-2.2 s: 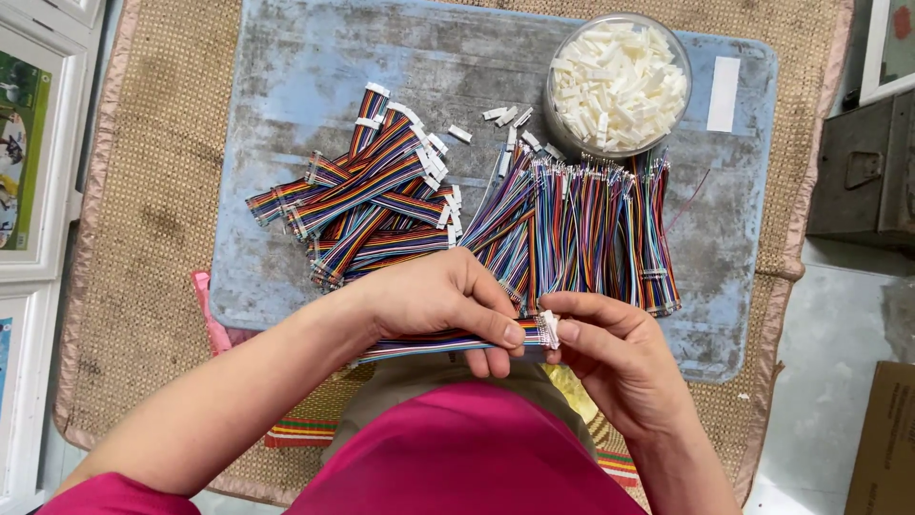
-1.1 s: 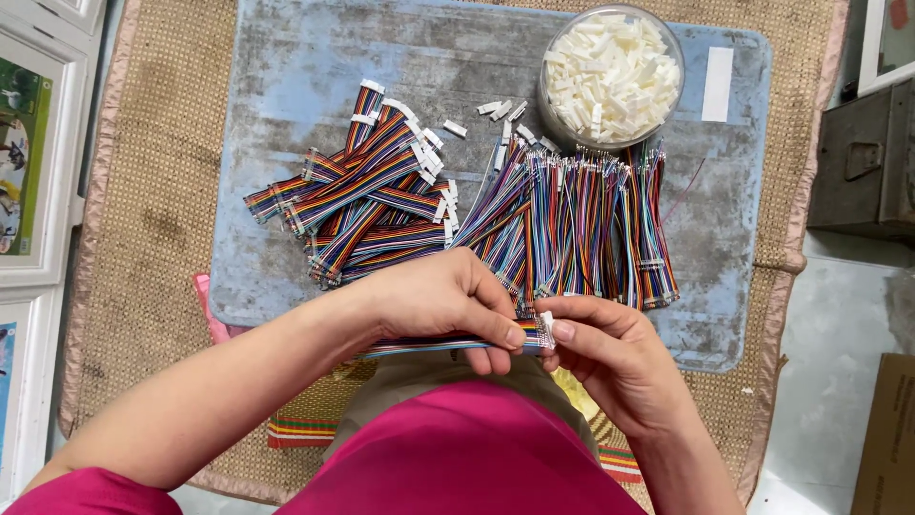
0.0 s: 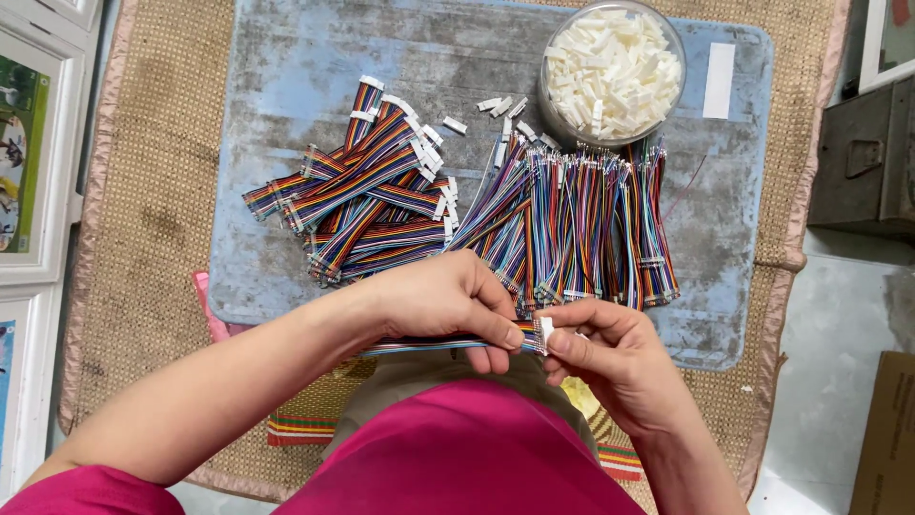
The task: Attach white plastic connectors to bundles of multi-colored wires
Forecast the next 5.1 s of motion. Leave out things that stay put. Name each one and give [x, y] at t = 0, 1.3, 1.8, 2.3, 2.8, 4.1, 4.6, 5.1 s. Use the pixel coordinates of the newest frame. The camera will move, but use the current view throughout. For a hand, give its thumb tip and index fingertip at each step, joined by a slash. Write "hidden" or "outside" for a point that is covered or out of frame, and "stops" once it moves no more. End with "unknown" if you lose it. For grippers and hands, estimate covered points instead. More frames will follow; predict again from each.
rainbow ribbon wire bundle: [446, 342] [435, 333] [446, 336] [450, 319] [368, 231] [363, 206] stops
white plastic connector: [546, 333] [529, 326] [535, 329] [543, 313] [445, 212] [436, 188] stops
rainbow ribbon wire bundle: hidden hidden hidden hidden hidden [554, 275] [512, 278] [490, 329]
left hand: [520, 345]/[509, 355] [510, 338]/[491, 348] [509, 335]/[481, 358] [519, 320]/[488, 324] [429, 218]/[437, 215] [562, 310]/[582, 304] [509, 208]/[528, 210] [545, 297]/[546, 306]
right hand: [554, 343]/[545, 321] [527, 338]/[529, 320] [531, 339]/[532, 324] [547, 322]/[545, 308] [596, 288]/[597, 283] [542, 327]/[554, 358] [528, 363]/[508, 370] [567, 255]/[539, 266]

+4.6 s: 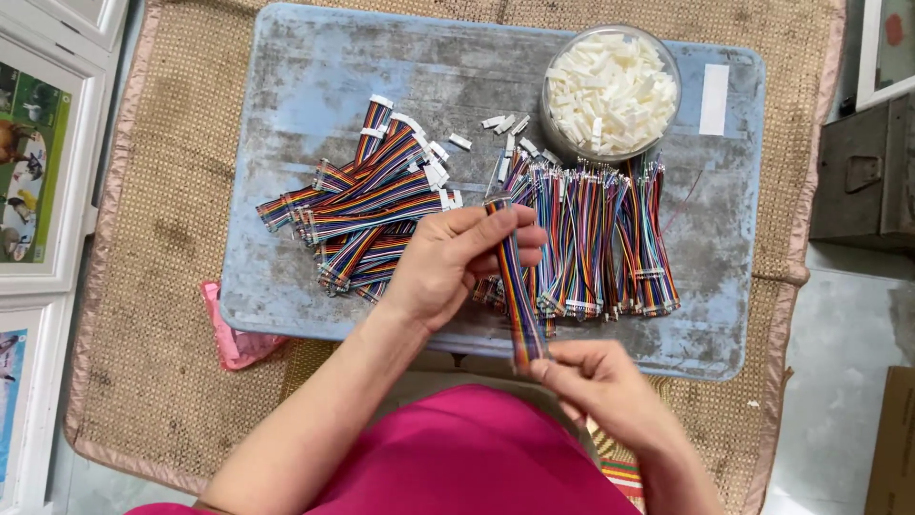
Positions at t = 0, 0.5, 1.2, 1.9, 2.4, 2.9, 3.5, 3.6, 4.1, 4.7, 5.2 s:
rainbow ribbon wire bundle: [515, 286] [494, 336] [481, 321] [472, 334] [475, 339] [448, 341] [446, 335] [447, 335] [446, 336] [445, 338] [454, 330]
white plastic connector: hidden hidden [571, 294] [544, 298] [544, 311] [545, 330] [544, 328] [541, 330] [542, 330] [533, 330] [542, 317]
left hand: [512, 219]/[531, 221] [547, 304]/[548, 314] [531, 289]/[535, 292] [524, 310]/[534, 311] [519, 323]/[532, 333] [515, 347]/[510, 359] [515, 341]/[501, 351] [517, 341]/[500, 347] [519, 337]/[501, 347] [512, 342]/[488, 345] [525, 327]/[509, 342]
right hand: [531, 370]/[512, 378] [568, 264]/[541, 275] [571, 294]/[560, 237] [546, 311]/[533, 287] [537, 331]/[517, 338] [551, 343]/[534, 325] [551, 340]/[532, 315] [551, 338]/[529, 316] [549, 339]/[534, 319] [534, 341]/[531, 326] [550, 312]/[542, 275]

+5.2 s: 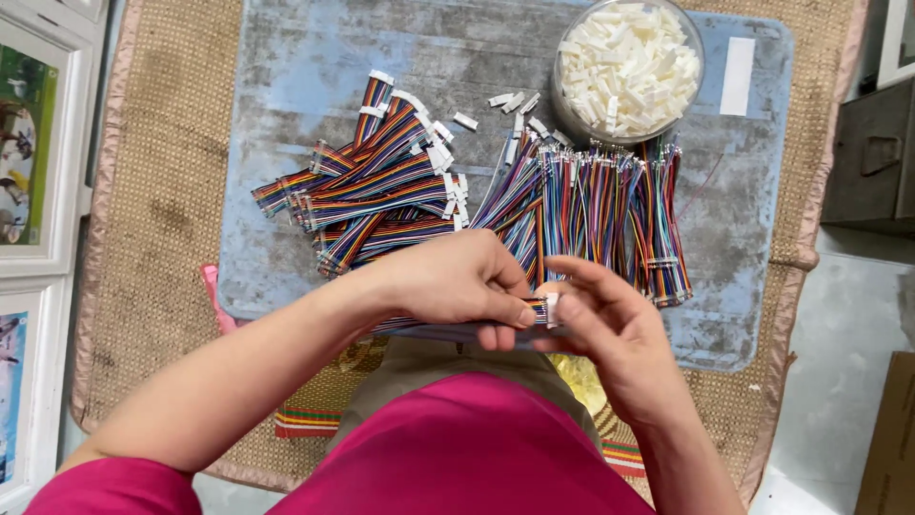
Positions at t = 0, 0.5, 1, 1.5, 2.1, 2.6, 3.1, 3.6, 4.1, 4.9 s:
rainbow ribbon wire bundle: [460, 323] [497, 289] [537, 266] [531, 260] [506, 265] [486, 328] [494, 318] [494, 314] [467, 331] [459, 336]
white plastic connector: [552, 309] hidden hidden hidden hidden hidden hidden hidden [533, 306] [552, 328]
left hand: [534, 321]/[517, 336] [542, 242]/[545, 258] [541, 302]/[558, 295] [528, 262]/[538, 276] [515, 224]/[530, 242] [557, 299]/[548, 318] [549, 294]/[557, 299] [539, 292]/[547, 297] [529, 333]/[540, 341] [530, 342]/[528, 354]
right hand: [561, 305]/[552, 264] [529, 312]/[515, 332] [516, 331]/[497, 340] [505, 338]/[491, 351] [500, 357]/[482, 361] [559, 276]/[542, 270] [561, 264]/[545, 266] [551, 272]/[541, 272] [546, 329]/[533, 291] [561, 331]/[534, 316]

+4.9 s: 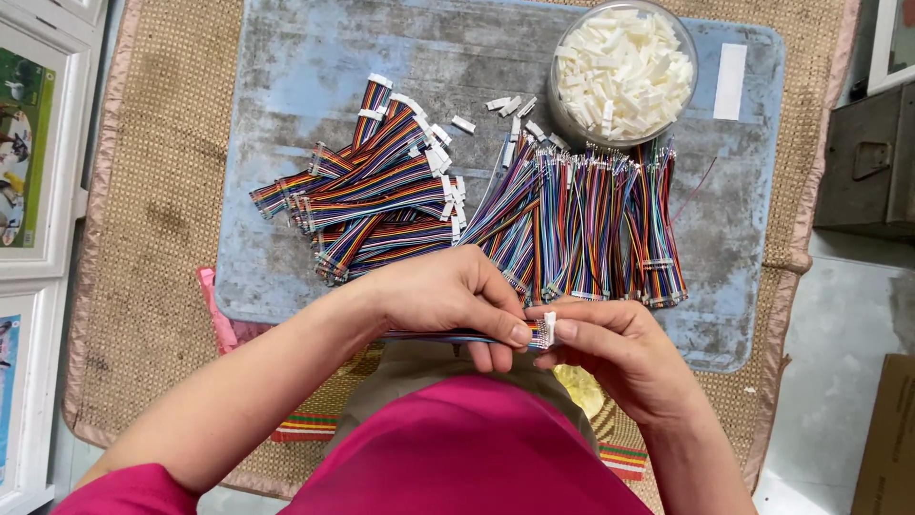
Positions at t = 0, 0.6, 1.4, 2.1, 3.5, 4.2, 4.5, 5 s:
rainbow ribbon wire bundle: [457, 336] [458, 333] [455, 331] [462, 332] [443, 303] [415, 230] stops
white plastic connector: [549, 328] [552, 327] [550, 325] [551, 316] [529, 288] [470, 182] stops
handful of white plastic connectors: hidden hidden hidden hidden hidden hidden [636, 52] [687, 143]
left hand: [527, 341]/[526, 353] [528, 335]/[527, 348] [528, 336]/[521, 346] [530, 332]/[531, 339] [507, 289]/[496, 305] [354, 249]/[383, 265] [400, 260]/[410, 286] [467, 276]/[488, 282]
right hand: [558, 330]/[532, 316] [558, 329]/[540, 314] [558, 330]/[541, 313] [558, 317]/[548, 302] [533, 289]/[527, 282] [650, 81]/[677, 47] [606, 48]/[625, 55] outside/[680, 2]

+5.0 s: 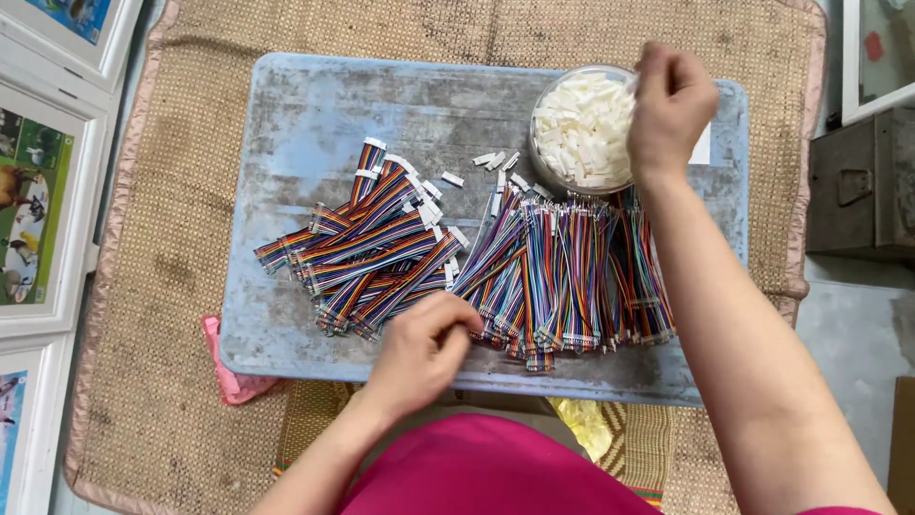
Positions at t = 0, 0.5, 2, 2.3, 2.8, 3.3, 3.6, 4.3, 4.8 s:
rainbow ribbon wire bundle: hidden hidden [559, 293] [548, 291] [523, 289] [513, 322] [512, 384] [503, 379] [503, 385]
handful of white plastic connectors: [658, 193] [722, 289] [595, 389] [593, 389] [581, 385] [569, 408] [617, 343] [598, 393] [594, 389]
left hand: [458, 327]/[477, 332] [522, 348]/[543, 351] [562, 368]/[582, 360] [552, 361]/[568, 356] [544, 328]/[552, 337] [513, 267]/[534, 260] [562, 354]/[567, 356] [557, 350]/[560, 350] [547, 355]/[549, 357]
right hand: [653, 42]/[637, 73] [744, 238]/[740, 236] [555, 367]/[543, 376] [546, 365]/[542, 378] [534, 372]/[532, 385] [519, 410]/[500, 408] [572, 317]/[554, 310] [574, 313]/[538, 322] [566, 305]/[530, 326]

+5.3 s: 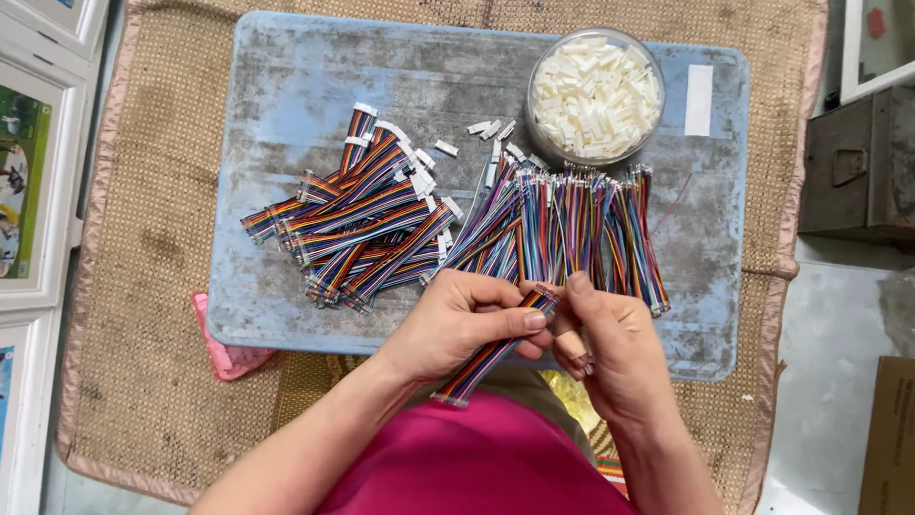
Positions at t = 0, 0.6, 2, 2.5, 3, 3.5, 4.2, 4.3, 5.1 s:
rainbow ribbon wire bundle: [495, 348] [492, 344] [487, 323] [487, 300] [458, 333] [444, 339] [441, 345] stops
handful of white plastic connectors: [586, 365] [585, 365] [555, 333] [553, 322] [566, 339] [581, 358] [586, 332] [583, 327] [560, 337]
white plastic connector: hidden hidden [531, 287] [529, 265] [508, 304] [533, 321] [530, 329] [529, 329] [512, 327]
left hand: [541, 321]/[536, 332] [544, 318]/[542, 325] [511, 320]/[520, 319] [507, 292]/[518, 294] [507, 339]/[516, 337] [502, 340]/[511, 344] [500, 340]/[505, 347] [499, 340]/[504, 347] [492, 342]/[493, 355]
right hand: [571, 277]/[561, 330] [577, 280]/[588, 353] [545, 290]/[535, 268] [544, 264]/[539, 254] [526, 319]/[511, 307] [544, 334]/[523, 314] [536, 336]/[524, 314] [535, 337]/[523, 314] [512, 336]/[512, 320]

